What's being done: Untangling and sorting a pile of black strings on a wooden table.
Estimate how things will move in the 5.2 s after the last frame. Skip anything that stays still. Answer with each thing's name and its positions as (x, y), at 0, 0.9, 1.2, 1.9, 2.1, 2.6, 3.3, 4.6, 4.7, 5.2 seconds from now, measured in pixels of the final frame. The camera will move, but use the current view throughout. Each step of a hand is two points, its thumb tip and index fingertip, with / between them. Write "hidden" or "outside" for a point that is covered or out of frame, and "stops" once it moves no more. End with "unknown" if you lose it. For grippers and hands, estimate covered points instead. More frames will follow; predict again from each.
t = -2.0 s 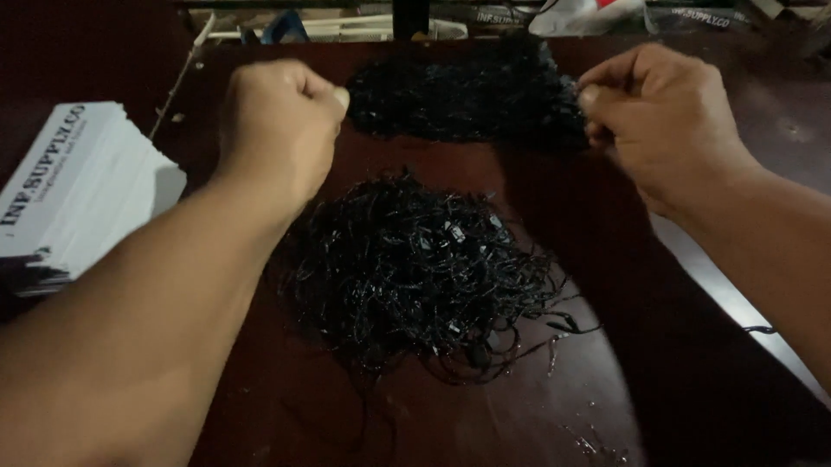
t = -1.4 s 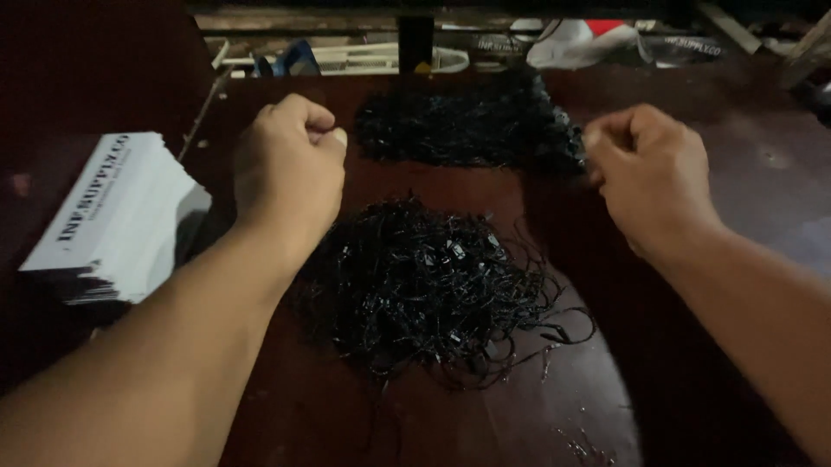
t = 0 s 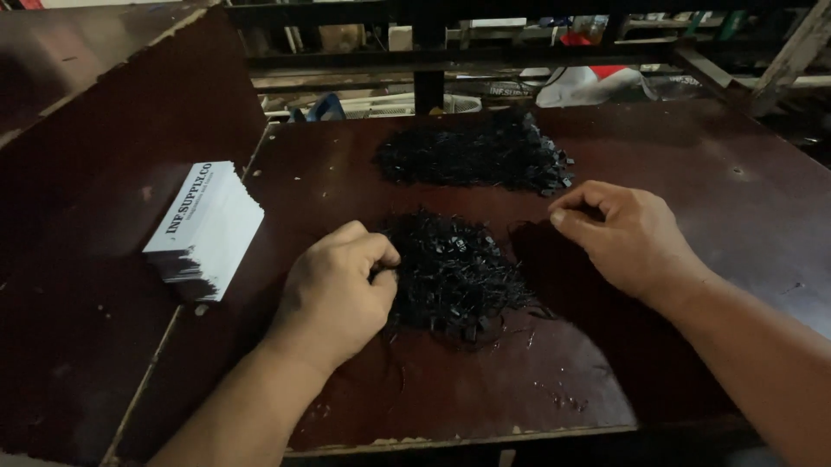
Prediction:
black tag string: hidden (380, 237) (461, 252) (460, 259) (461, 261) (496, 241) (528, 228) (474, 200) (476, 195) (498, 174)
left hand: (385, 272)/(393, 269) (367, 247)/(377, 239) (436, 262)/(464, 249) (445, 267)/(460, 229) (449, 263)/(462, 221) (441, 246)/(418, 188) (433, 254)/(427, 272) (371, 205)/(383, 206) (378, 189)/(383, 183) (504, 170)/(510, 144)
right hand: (559, 215)/(554, 219) (578, 212)/(569, 206) (477, 265)/(464, 255) (476, 286)/(464, 272) (482, 292)/(461, 281) (515, 237)/(500, 236) (571, 225)/(566, 225) (572, 187)/(579, 193) (572, 188)/(576, 178) (507, 152)/(494, 149)

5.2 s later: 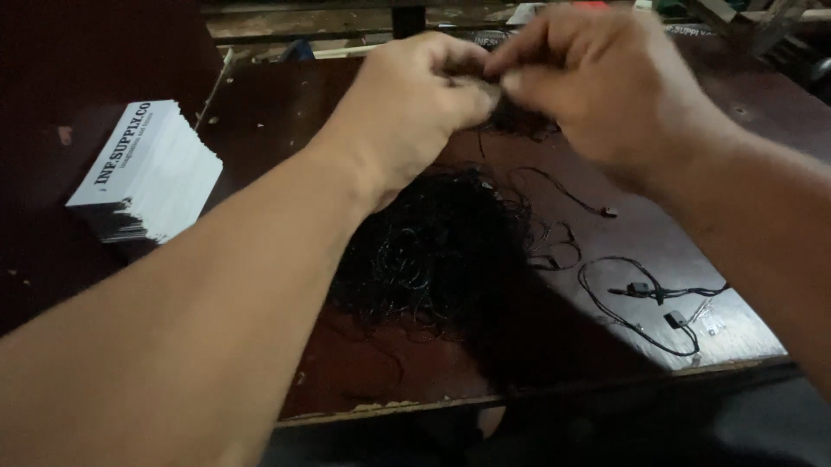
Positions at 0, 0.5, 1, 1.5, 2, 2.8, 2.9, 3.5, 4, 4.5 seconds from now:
black tag string: (491, 104) (473, 123) (453, 131) (478, 129) (480, 114) (447, 128) (451, 126) (455, 123) hidden hidden
left hand: (499, 96)/(505, 67) (372, 139)/(376, 128) (335, 159)/(359, 161) (407, 131)/(420, 76) (476, 120)/(454, 54) (352, 128)/(356, 142) (357, 123)/(361, 139) (361, 105)/(363, 118) (401, 200)/(394, 198) (365, 184)/(375, 180)
right hand: (501, 78)/(486, 73) (581, 114)/(582, 101) (546, 157)/(540, 124) (525, 148)/(504, 125) (513, 97)/(481, 99) (538, 149)/(536, 125) (533, 149)/(537, 121) (537, 149)/(540, 116) (536, 199)/(522, 183) (546, 184)/(537, 186)

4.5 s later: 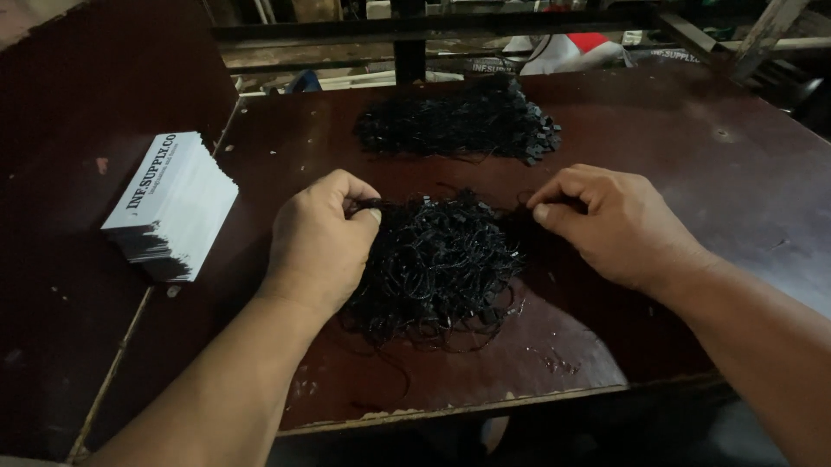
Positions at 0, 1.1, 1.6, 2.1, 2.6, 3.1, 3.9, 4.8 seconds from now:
black tag string: (377, 206) (443, 199) (443, 194) (465, 196) (469, 178) (479, 187) (547, 194) (496, 161)
left hand: (370, 212)/(380, 208) (435, 195)/(436, 188) (411, 194)/(428, 184) (375, 208)/(401, 196) (458, 192)/(462, 203) (351, 116)/(348, 93) (386, 236)/(402, 193) (414, 176)/(427, 190)
right hand: (539, 209)/(531, 210) (453, 191)/(462, 198) (467, 189)/(453, 194) (508, 192)/(508, 180) (477, 166)/(480, 171) (489, 176)/(485, 176) (610, 170)/(606, 170) (578, 135)/(577, 134)

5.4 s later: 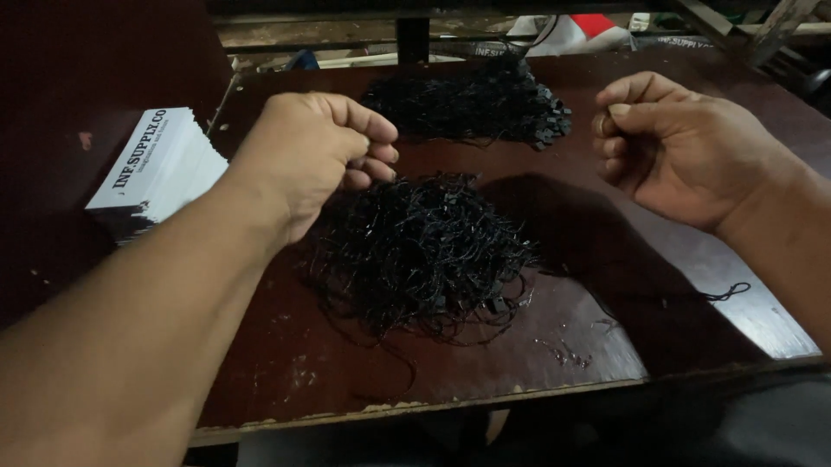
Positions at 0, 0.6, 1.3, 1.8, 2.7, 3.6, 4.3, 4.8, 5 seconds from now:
black tag string: (493, 140) (469, 139) (459, 139) (463, 141) hidden hidden hidden hidden hidden
left hand: (359, 150)/(392, 142) (333, 148)/(365, 138) (398, 132)/(374, 136) (404, 132)/(380, 134) (399, 163)/(393, 193) (385, 193)/(388, 186) (343, 202)/(360, 189) (368, 195)/(358, 202) (367, 193)/(360, 186)
right hand: (613, 123)/(610, 102) (585, 120)/(587, 111) (534, 147)/(536, 131) (529, 145)/(534, 126) (488, 206)/(493, 169) (543, 187)/(533, 173) (570, 172)/(563, 186) stops

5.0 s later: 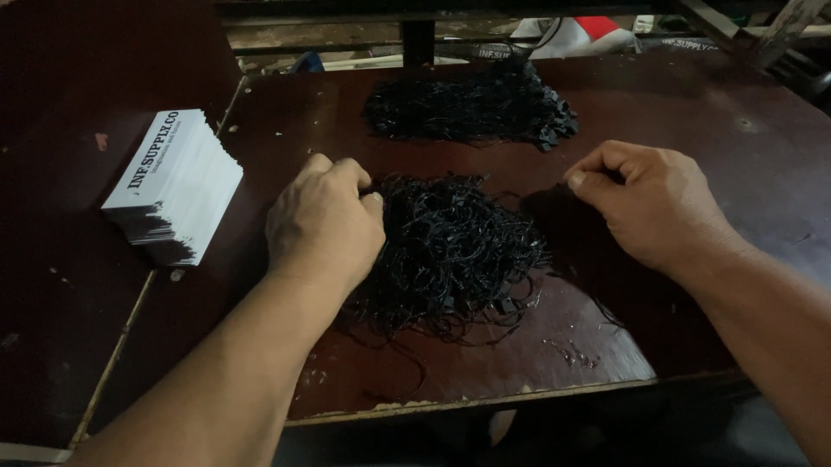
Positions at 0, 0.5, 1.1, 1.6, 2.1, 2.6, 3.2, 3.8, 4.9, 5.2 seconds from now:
black tag string: hidden (385, 191) (459, 185) (504, 170) (518, 145) (522, 173) (511, 145) (488, 146) (463, 138) (459, 136)
left hand: (375, 196)/(367, 188) (374, 195)/(377, 192) (456, 177)/(452, 164) (344, 172)/(369, 162) (445, 163)/(454, 180) (356, 189)/(382, 191) (409, 156)/(424, 166) (376, 163)/(392, 153) (402, 148)/(388, 130) (365, 142)/(376, 153)
right hand: (577, 176)/(570, 189) (579, 175)/(571, 189) (453, 191)/(444, 171) (532, 145)/(543, 146) (588, 107)/(589, 106) (654, 130)/(667, 131) (615, 120)/(616, 110) (592, 131)/(594, 126) (530, 153)/(531, 128) (572, 142)/(556, 131)

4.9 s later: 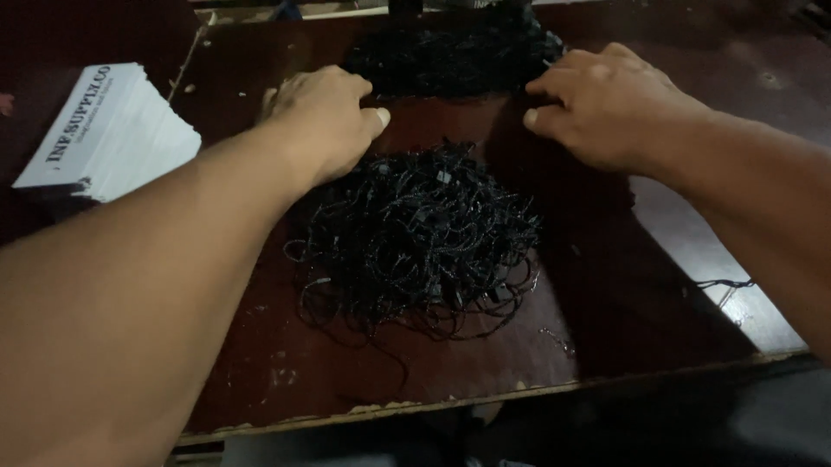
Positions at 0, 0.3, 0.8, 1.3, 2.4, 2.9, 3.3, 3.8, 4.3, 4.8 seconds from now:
black tag string: hidden hidden hidden hidden (444, 151) (487, 152) (509, 160) (514, 153) (505, 117) (513, 107)
left hand: (383, 109)/(368, 88) (337, 101)/(352, 114) (360, 184)/(359, 172) (328, 150)/(338, 160) (430, 159)/(445, 144) (451, 166)/(453, 161) outside outside (473, 110)/(471, 57) (434, 130)/(445, 160)
right hand: (528, 113)/(529, 85) (576, 99)/(558, 87) (569, 193)/(548, 169) (586, 175)/(576, 171) (451, 151)/(453, 155) (524, 150)/(510, 155) (548, 146)/(546, 160) (555, 141)/(550, 158) (522, 103)/(522, 128) (584, 69)/(578, 97)

